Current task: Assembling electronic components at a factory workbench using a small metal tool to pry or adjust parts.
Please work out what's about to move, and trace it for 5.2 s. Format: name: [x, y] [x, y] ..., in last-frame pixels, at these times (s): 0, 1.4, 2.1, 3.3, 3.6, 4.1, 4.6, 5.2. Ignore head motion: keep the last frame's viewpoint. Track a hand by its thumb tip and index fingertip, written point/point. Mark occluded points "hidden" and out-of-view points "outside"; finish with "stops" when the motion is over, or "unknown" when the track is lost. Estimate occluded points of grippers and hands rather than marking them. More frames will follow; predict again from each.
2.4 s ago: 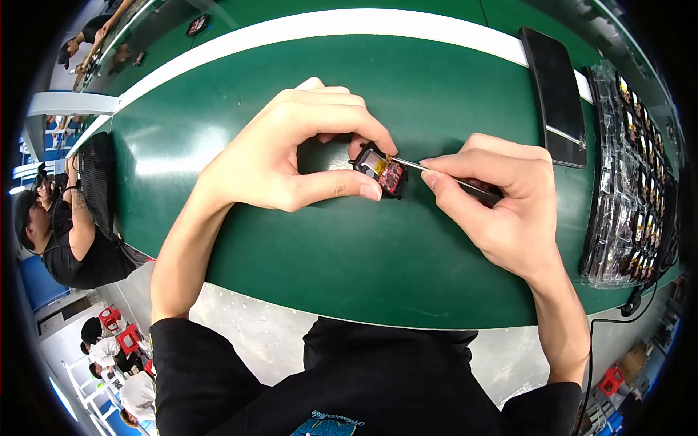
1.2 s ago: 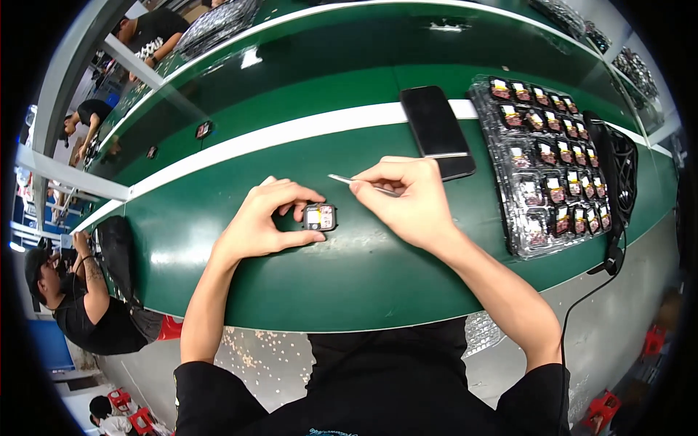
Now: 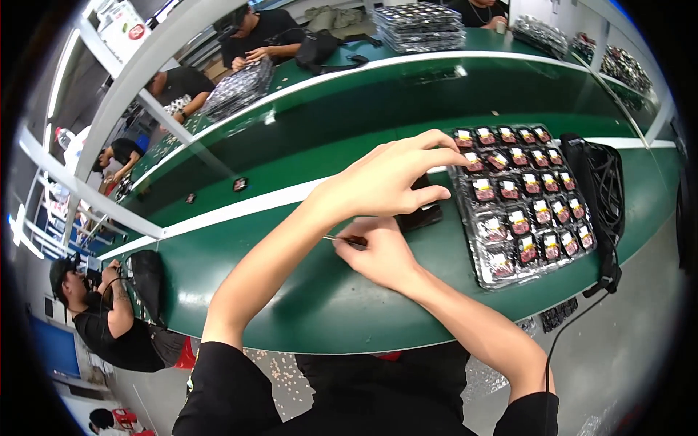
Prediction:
metal tweezers: [345, 240] [348, 236] [349, 255] [342, 254] [345, 256] stops
black smartwatch module with red circuit board: [240, 184] [272, 250] [277, 257] [284, 258] [285, 259] [288, 261] [293, 261] [296, 262]
left hand: [443, 198]/[464, 165] [315, 261]/[312, 221] [319, 276]/[318, 247] [313, 279]/[315, 249] [311, 282]/[315, 250] stops
right hand: [341, 244]/[341, 243] [354, 244]/[351, 237] [346, 256]/[344, 252] [341, 257]/[336, 249] stops

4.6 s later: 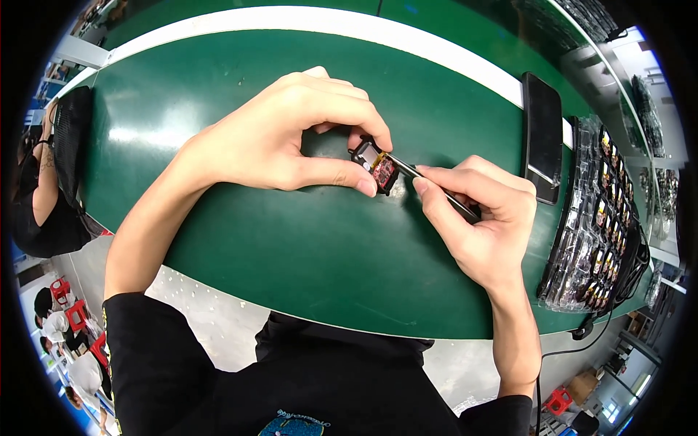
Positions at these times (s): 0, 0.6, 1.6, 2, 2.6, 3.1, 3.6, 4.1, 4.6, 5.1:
metal tweezers: [431, 186] [432, 186] [431, 192] [446, 163] [432, 165] [421, 166] [422, 160] [450, 141] [444, 145] [443, 179]
black smartwatch module with red circuit board: [375, 166] [375, 167] [373, 166] [376, 165] [558, 208] [585, 250] [591, 253] stops
black smartwatch module with red circuit board: outside outside outside outside outside outside [318, 0] [375, 45] [385, 135] [393, 145]
left hand: [360, 196]/[383, 153] [361, 194]/[385, 151] [353, 195]/[383, 148] [352, 194]/[380, 146] [516, 222]/[554, 171] [569, 246]/[592, 237] outside [365, 70]/[395, 20] [367, 171]/[397, 95] [373, 174]/[403, 126]
right hand: [424, 184]/[423, 171] [424, 184]/[424, 171] [425, 189]/[427, 177] [440, 162]/[442, 150] [418, 158]/[417, 147] [413, 161]/[416, 149] [421, 164]/[417, 151] [448, 148]/[444, 143] [448, 157]/[445, 150] [434, 175]/[437, 164]

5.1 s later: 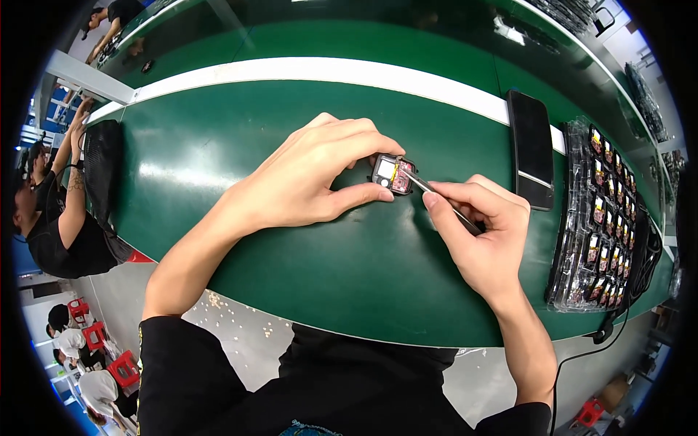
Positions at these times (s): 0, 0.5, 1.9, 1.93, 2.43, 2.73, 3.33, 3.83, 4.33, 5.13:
metal tweezers: [438, 199] [436, 205] [438, 204] [438, 204] [443, 202] [442, 204] [435, 206] [435, 212] stops
black smartwatch module with red circuit board: [394, 174] [400, 185] [395, 191] [395, 192] [394, 188] [395, 189] [386, 193] [382, 200] stops
left hand: [378, 201]/[400, 157] [386, 212]/[409, 168] [374, 214]/[399, 175] [374, 214]/[398, 175] [377, 211]/[398, 168] [379, 212]/[395, 171] [365, 212]/[393, 176] [365, 217]/[393, 182] [364, 219]/[390, 187] [363, 219]/[387, 188]
right hand: [430, 197]/[432, 187] [427, 201]/[430, 193] [435, 203]/[435, 200] [434, 203]/[435, 200] [439, 201]/[440, 192] [435, 207]/[438, 192] [431, 205]/[427, 193] [430, 212]/[426, 202] stops

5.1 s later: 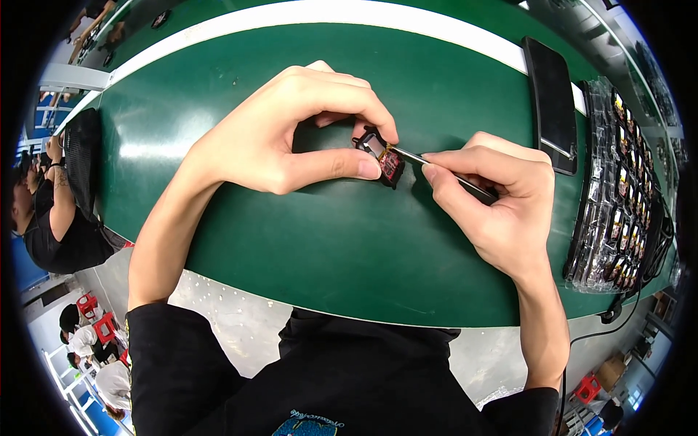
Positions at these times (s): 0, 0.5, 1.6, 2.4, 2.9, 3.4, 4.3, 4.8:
black smartwatch module with red circuit board: [381, 156] [382, 156] [548, 197] [600, 267] stops
left hand: [358, 179]/[386, 141] [362, 177]/[385, 141] [512, 231]/[560, 156] [493, 308]/[530, 285] [475, 315]/[509, 301] [488, 328]/[496, 314] [486, 314]/[526, 304] [485, 304]/[484, 300]
right hand: [437, 172]/[433, 163] [436, 175]/[433, 164] [434, 147]/[436, 120] [480, 310]/[474, 310] [425, 181]/[428, 183] [395, 122]/[397, 124] [426, 185]/[424, 189] [538, 236]/[534, 241]

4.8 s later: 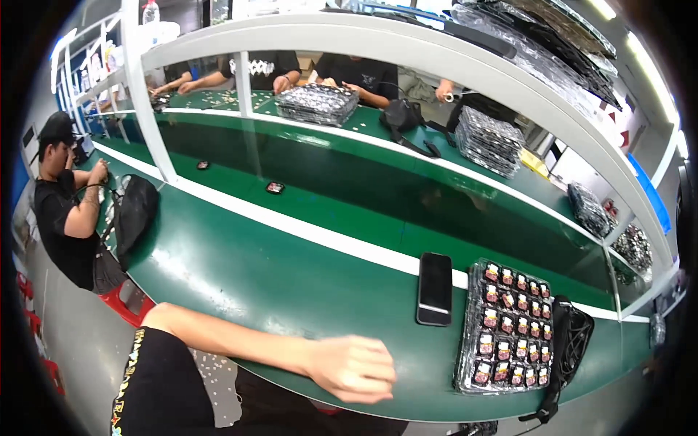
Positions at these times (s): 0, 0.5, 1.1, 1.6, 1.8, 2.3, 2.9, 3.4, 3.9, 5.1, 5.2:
metal tweezers: hidden hidden hidden [580, 387] [501, 375] [494, 380] [509, 382] [451, 378] [378, 364] [358, 312] [358, 312]
black smartwatch module with red circuit board: [275, 187] hidden hidden [284, 186] [289, 196] [292, 196] [290, 198] [320, 291] [330, 290] [326, 296] [327, 295]
black plastic compartment tray: hidden outside [574, 430] [609, 320] [528, 298] [512, 325] stops
left hand: [385, 393]/[382, 387] [279, 197]/[282, 185] [279, 193]/[288, 181] [285, 190]/[290, 181] [291, 201]/[293, 190] [294, 203]/[296, 191] [294, 204]/[296, 191] [316, 307]/[335, 284] [326, 305]/[342, 276] [319, 317]/[336, 291] [320, 317]/[335, 291]
right hand: [475, 389]/[472, 394] outside unknown

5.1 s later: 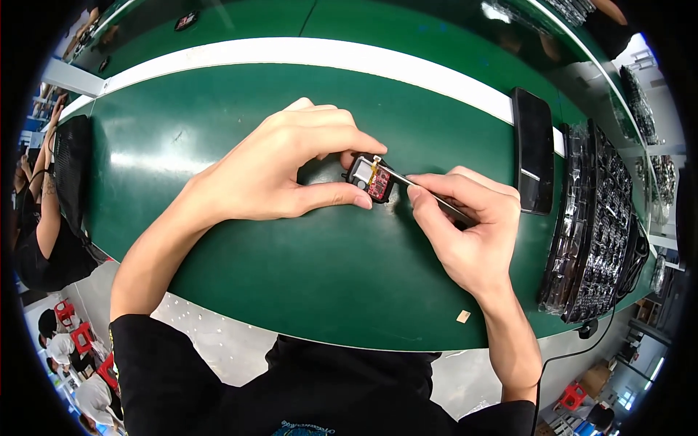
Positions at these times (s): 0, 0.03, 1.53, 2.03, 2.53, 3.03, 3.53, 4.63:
metal tweezers: [425, 193] [426, 193] [422, 195] [422, 202] [432, 188] [432, 163] hidden [426, 155]
black smartwatch module with red circuit board: [371, 178] [371, 176] [365, 181] [363, 183] [362, 178] [354, 183] [610, 241] [617, 238]
left hand: [356, 209]/[381, 157] [357, 209]/[380, 156] [345, 209]/[370, 161] [342, 210]/[367, 165] [343, 209]/[371, 162] [341, 207]/[352, 164] [599, 264]/[618, 234] [287, 22]/outside
right hand: [417, 192]/[415, 181] [417, 192]/[415, 181] [416, 195]/[412, 183] [415, 199]/[411, 188] [425, 188]/[421, 177] [424, 162]/[420, 146] [413, 144]/[425, 125] [426, 159]/[421, 150]

